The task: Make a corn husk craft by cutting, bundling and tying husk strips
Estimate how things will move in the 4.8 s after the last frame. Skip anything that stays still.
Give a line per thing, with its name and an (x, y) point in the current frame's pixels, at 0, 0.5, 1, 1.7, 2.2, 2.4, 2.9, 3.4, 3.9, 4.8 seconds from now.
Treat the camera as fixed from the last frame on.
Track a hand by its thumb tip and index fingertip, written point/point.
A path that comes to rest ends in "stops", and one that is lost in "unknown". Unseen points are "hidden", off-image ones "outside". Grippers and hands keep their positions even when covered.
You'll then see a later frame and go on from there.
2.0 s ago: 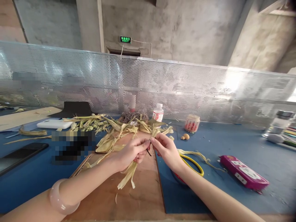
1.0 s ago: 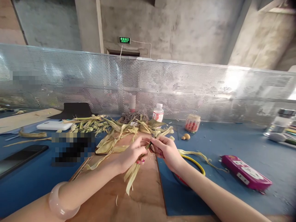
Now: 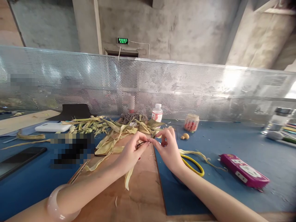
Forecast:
bundle of corn husk strips: (136, 160) (135, 160) (136, 161) (134, 158) (136, 154) (137, 155) (136, 155) (135, 155) (144, 159) (138, 158)
left hand: (149, 143)/(148, 143) (148, 144)/(146, 144) (147, 140)/(144, 143) (143, 137)/(139, 141) (144, 141)/(142, 144) (145, 142)/(143, 144) (144, 143)/(144, 145) (144, 139)/(142, 143) (145, 138)/(145, 142) (141, 141)/(143, 148)
right hand: (152, 139)/(158, 136) (154, 137)/(155, 140) (156, 137)/(156, 138) (153, 141)/(154, 143) (151, 140)/(152, 133) (152, 141)/(146, 136) (152, 143)/(146, 140) (152, 145)/(151, 147) (154, 144)/(148, 144) (156, 145)/(149, 146)

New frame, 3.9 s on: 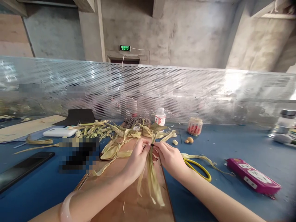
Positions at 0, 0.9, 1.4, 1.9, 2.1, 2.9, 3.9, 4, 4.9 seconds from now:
bundle of corn husk strips: (151, 163) (144, 163) (145, 161) (146, 159) (148, 159) (148, 154) (150, 162) stops
left hand: (151, 142)/(151, 146) (147, 145)/(148, 152) (144, 140)/(143, 148) (144, 138)/(143, 148) (144, 138)/(143, 147) (146, 138)/(145, 139) (152, 142)/(149, 144) (152, 143)/(151, 145) (153, 143)/(154, 143)
right hand: (159, 148)/(154, 149) (162, 150)/(154, 150) (166, 151)/(157, 151) (168, 150)/(159, 150) (168, 149)/(159, 150) (160, 146)/(156, 144) (159, 145)/(157, 146) (158, 144)/(157, 147) (158, 143)/(156, 142)

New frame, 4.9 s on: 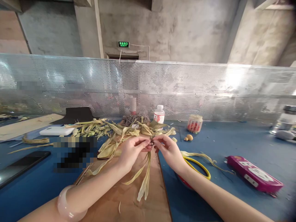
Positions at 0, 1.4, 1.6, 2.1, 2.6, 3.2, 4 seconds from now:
thin black tie: (152, 143) (149, 149) (149, 149) (150, 149) (149, 150) (152, 148) (152, 146)
left hand: (150, 142)/(151, 141) (149, 144)/(149, 147) (150, 145)/(149, 147) (151, 146)/(151, 148) stops
right hand: (156, 141)/(153, 141) (153, 146)/(151, 146) (153, 147)/(152, 142) (151, 148)/(150, 147) (151, 147)/(148, 149) (152, 147)/(152, 149) (154, 144)/(155, 147)

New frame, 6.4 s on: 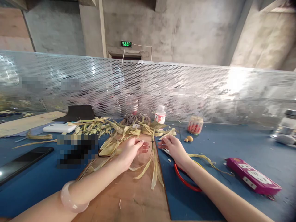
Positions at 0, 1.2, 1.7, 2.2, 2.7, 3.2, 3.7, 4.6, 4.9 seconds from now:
bundle of corn husk strips: (154, 157) (150, 157) (148, 160) (145, 158) (146, 158) (147, 158) (145, 159) (148, 162) (148, 161)
thin black tie: (153, 141) (153, 144) (151, 147) (151, 146) (151, 145) (153, 148) (151, 149) (152, 149) (152, 147)
left hand: (145, 141)/(144, 142) (147, 140)/(145, 142) (152, 147)/(153, 149) (148, 144)/(148, 149) (143, 144)/(145, 149) (150, 149)/(150, 151) (149, 149)/(149, 150) (151, 149)/(151, 148) (151, 148)/(150, 147)
right hand: (162, 135)/(164, 141) (155, 144)/(153, 146) (154, 146)/(154, 152) (160, 146)/(154, 150) (164, 147)/(156, 150) (156, 148)/(154, 153) (154, 150)/(153, 154) (152, 149)/(149, 155) (152, 149)/(149, 155)

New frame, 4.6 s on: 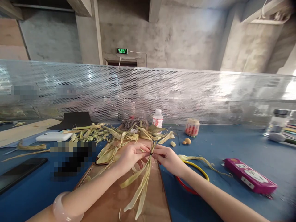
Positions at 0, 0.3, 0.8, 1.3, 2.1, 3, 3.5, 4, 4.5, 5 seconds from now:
bundle of corn husk strips: (148, 168) (148, 167) (148, 166) (148, 166) (140, 163) (139, 164) (137, 162) (139, 165) (139, 163) (139, 168)
thin black tie: (151, 154) (151, 152) (152, 150) (150, 150) (151, 150) (150, 156) (150, 145) (152, 147) (151, 148) (152, 155)
left hand: (150, 154)/(150, 154) (150, 153)/(149, 152) (149, 153)/(148, 150) (149, 154)/(147, 150) (150, 150)/(149, 145) (149, 158)/(152, 161) (150, 152)/(148, 153) (155, 154)/(154, 154) (151, 151)/(152, 152) (157, 160)/(154, 163)
right hand: (152, 154)/(148, 160) (151, 154)/(148, 160) (152, 153)/(155, 162) (151, 153)/(153, 161) (155, 153)/(153, 159) (155, 159)/(153, 163) (160, 144)/(157, 143) (152, 149)/(151, 152) (154, 148)/(154, 151) (154, 153)/(152, 157)

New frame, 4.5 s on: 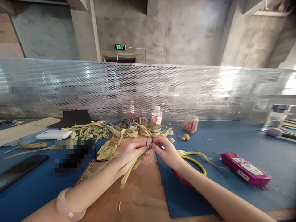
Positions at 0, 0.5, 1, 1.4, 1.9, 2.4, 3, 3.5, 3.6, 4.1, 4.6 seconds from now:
bundle of corn husk strips: (138, 159) (138, 163) (137, 162) (139, 161) (139, 162) (139, 164) (139, 164) (139, 162) (139, 162) (150, 164) (151, 163)
thin black tie: (150, 144) (151, 151) (147, 148) stops
left hand: (150, 147)/(150, 148) (156, 156)/(152, 159) (151, 149)/(149, 154) (149, 148)/(149, 153) (150, 149)/(149, 155) (149, 149)/(150, 157) (149, 149)/(150, 157) (149, 148)/(148, 153) (149, 149)/(148, 153) (148, 147)/(148, 150) (146, 146)/(148, 149)
right hand: (152, 144)/(152, 147) (153, 148)/(150, 153) (150, 150)/(148, 151) (150, 152)/(149, 154) (152, 152)/(150, 156) (152, 152)/(153, 156) (151, 154)/(152, 156) (153, 152)/(152, 155) (153, 152)/(152, 155) (152, 149)/(149, 151) (151, 149)/(147, 150)

